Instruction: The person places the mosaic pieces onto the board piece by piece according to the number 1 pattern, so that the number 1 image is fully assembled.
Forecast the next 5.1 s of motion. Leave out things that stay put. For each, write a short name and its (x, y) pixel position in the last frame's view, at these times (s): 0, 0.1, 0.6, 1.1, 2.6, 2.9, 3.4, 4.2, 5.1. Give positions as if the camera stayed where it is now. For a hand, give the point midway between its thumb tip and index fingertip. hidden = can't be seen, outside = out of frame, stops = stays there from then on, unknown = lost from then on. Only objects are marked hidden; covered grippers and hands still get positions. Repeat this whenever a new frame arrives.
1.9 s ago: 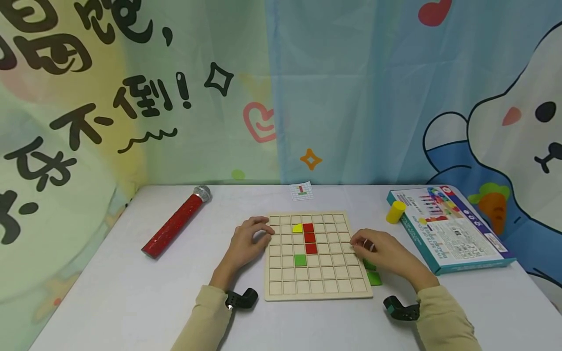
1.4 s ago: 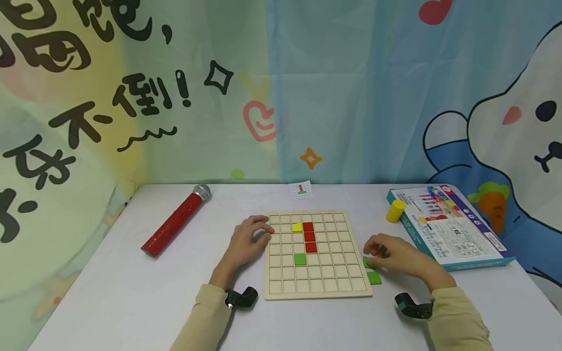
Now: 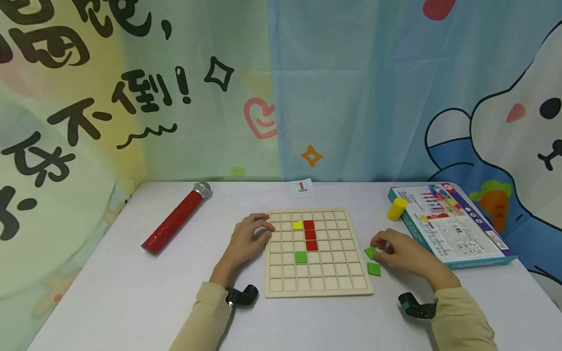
green square mosaic tile: (371, 253) (370, 250) (371, 250) (368, 244) (335, 245) (329, 248) (317, 254) (315, 256) (313, 257)
right hand: (376, 249) (375, 248) (377, 249) (373, 245) (343, 245) (335, 249) (325, 254) stops

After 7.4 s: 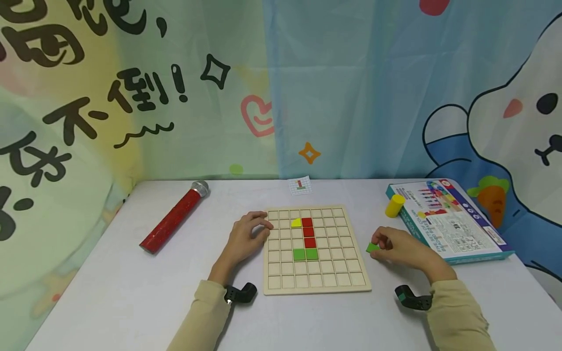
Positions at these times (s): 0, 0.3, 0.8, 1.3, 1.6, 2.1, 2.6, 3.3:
green square mosaic tile: (372, 249) (372, 247) (367, 242) (357, 242) (353, 242) (345, 243) (338, 245) (327, 252)
right hand: (375, 249) (375, 248) (370, 241) (359, 240) (356, 240) (348, 241) (341, 245) (332, 251)

